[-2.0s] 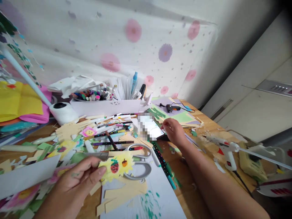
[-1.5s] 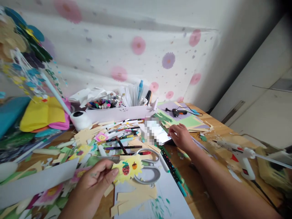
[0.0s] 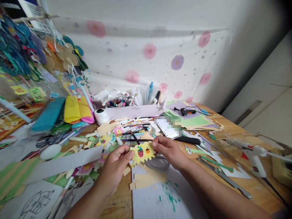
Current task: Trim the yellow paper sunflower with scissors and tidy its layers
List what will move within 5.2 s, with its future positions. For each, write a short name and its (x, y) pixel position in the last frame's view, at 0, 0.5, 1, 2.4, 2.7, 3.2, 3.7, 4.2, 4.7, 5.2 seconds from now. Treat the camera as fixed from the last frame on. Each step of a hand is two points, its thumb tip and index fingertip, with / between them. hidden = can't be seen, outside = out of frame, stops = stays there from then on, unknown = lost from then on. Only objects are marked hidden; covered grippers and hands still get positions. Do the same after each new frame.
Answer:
yellow paper sunflower cutout with fruit drawings: (143, 153) (145, 156) (139, 156) (142, 147) (142, 146) (139, 144) (139, 144) (142, 147) (116, 135) (98, 132)
large silver scissors: (154, 159) (154, 159) (154, 159) (154, 159) (154, 159) (154, 159) (154, 159) (154, 159) (145, 156) (153, 146)
left hand: (134, 150)/(128, 160) (135, 151)/(133, 157) (131, 152)/(128, 157) (138, 154)/(132, 142) (138, 153)/(131, 143) (134, 151)/(127, 141) (136, 152)/(129, 143) (142, 153)/(139, 145) (120, 141)/(115, 145) (105, 138)/(101, 142)
right hand: (151, 143)/(155, 150) (151, 147)/(156, 154) (149, 152)/(152, 157) (147, 162)/(147, 160) (144, 161)/(151, 163) (147, 156)/(155, 157) (148, 153)/(152, 155) (148, 150)/(154, 154) (157, 159)/(148, 149) (154, 156)/(150, 143)

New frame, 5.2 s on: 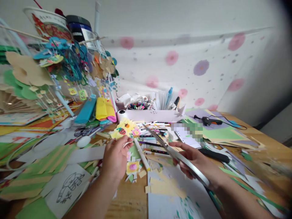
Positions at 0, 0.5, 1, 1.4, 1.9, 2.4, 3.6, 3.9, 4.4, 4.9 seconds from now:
yellow paper sunflower cutout with fruit drawings: (123, 129) (124, 132) (130, 136) (131, 137) (131, 137) (131, 135) (127, 133) (126, 134) (129, 137) (128, 139)
large silver scissors: (172, 152) (172, 160) (166, 167) (168, 169) (167, 169) (168, 170) (171, 166) (172, 166) (172, 167) (170, 168)
left hand: (128, 135)/(125, 138) (127, 137)/(126, 138) (132, 142)/(131, 139) (132, 142)/(131, 140) (133, 143)/(132, 140) (132, 141)/(131, 140) (128, 140)/(128, 139) (127, 140)/(129, 137) (129, 143)/(132, 138) (127, 145)/(127, 131)
right hand: (174, 162)/(169, 148) (192, 181)/(168, 163) (178, 184)/(161, 174) (178, 185)/(162, 169) (177, 186)/(162, 172) (173, 187)/(162, 174) (175, 180)/(167, 163) (182, 185)/(166, 164) (180, 185)/(166, 164) (180, 186)/(164, 169)

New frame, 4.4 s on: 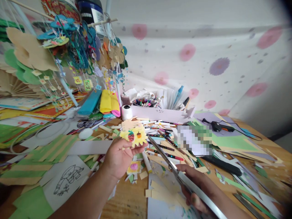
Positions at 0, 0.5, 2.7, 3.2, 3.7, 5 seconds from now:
yellow paper sunflower cutout with fruit drawings: (134, 136) (132, 138) (135, 139) (138, 143) (139, 143) (143, 146)
large silver scissors: (179, 175) (178, 177) hidden (172, 179) (172, 179) (185, 161)
left hand: (133, 143)/(137, 136) (131, 144)/(132, 128) (147, 147)/(142, 137) (151, 148)/(147, 135) (151, 148)/(146, 134) (155, 154)/(150, 146)

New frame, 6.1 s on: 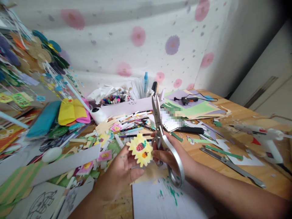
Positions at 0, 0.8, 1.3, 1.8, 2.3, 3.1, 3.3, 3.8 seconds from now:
yellow paper sunflower cutout with fruit drawings: (141, 150) (122, 166) (116, 168) (116, 169) (119, 161) (129, 143) (131, 146) (138, 148)
large silver scissors: (162, 137) (134, 164) (127, 171) (125, 172) (144, 148) (144, 140) (146, 138) (140, 141)
left hand: (145, 163)/(141, 143) (119, 147)/(117, 151) (116, 147)/(113, 153) (116, 147)/(112, 157) (116, 144)/(114, 150) (122, 142)/(116, 144) (123, 144)/(117, 145) (129, 145)/(127, 146)
right hand: (151, 155)/(152, 138) (145, 179)/(143, 169) (142, 188)/(143, 179) (139, 197)/(141, 180) (146, 159)/(146, 153) (152, 146)/(149, 140) (151, 147)/(149, 141) (144, 143)/(152, 149)

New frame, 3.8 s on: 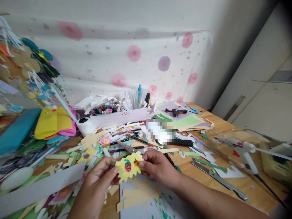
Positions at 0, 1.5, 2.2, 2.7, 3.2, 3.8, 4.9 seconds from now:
left hand: (120, 163)/(117, 164) (119, 164)/(117, 174) (115, 161)/(112, 170) (113, 160)/(111, 168) (113, 162)/(114, 165) (123, 173)/(121, 160) (118, 164)/(116, 172)
right hand: (137, 161)/(144, 166) (140, 163)/(146, 159) (145, 159)/(145, 156) (140, 167)/(140, 157) (139, 163)/(146, 169) (140, 164)/(146, 170) (138, 170)/(146, 176)

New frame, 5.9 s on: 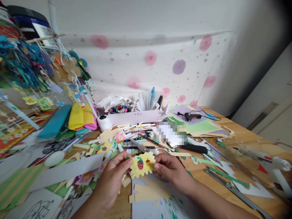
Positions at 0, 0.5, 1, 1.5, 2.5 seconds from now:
yellow paper sunflower cutout with fruit drawings: (143, 164) (143, 166) (144, 168) (147, 161) (150, 169)
left hand: (134, 157)/(129, 165) (135, 158)/(131, 166) (136, 159)/(132, 168) (134, 168)/(138, 167) (132, 174)/(140, 178)
right hand: (153, 164)/(157, 172) (153, 161)/(159, 171) (154, 161)/(158, 168) (158, 161)/(158, 160) (165, 172)/(162, 178)

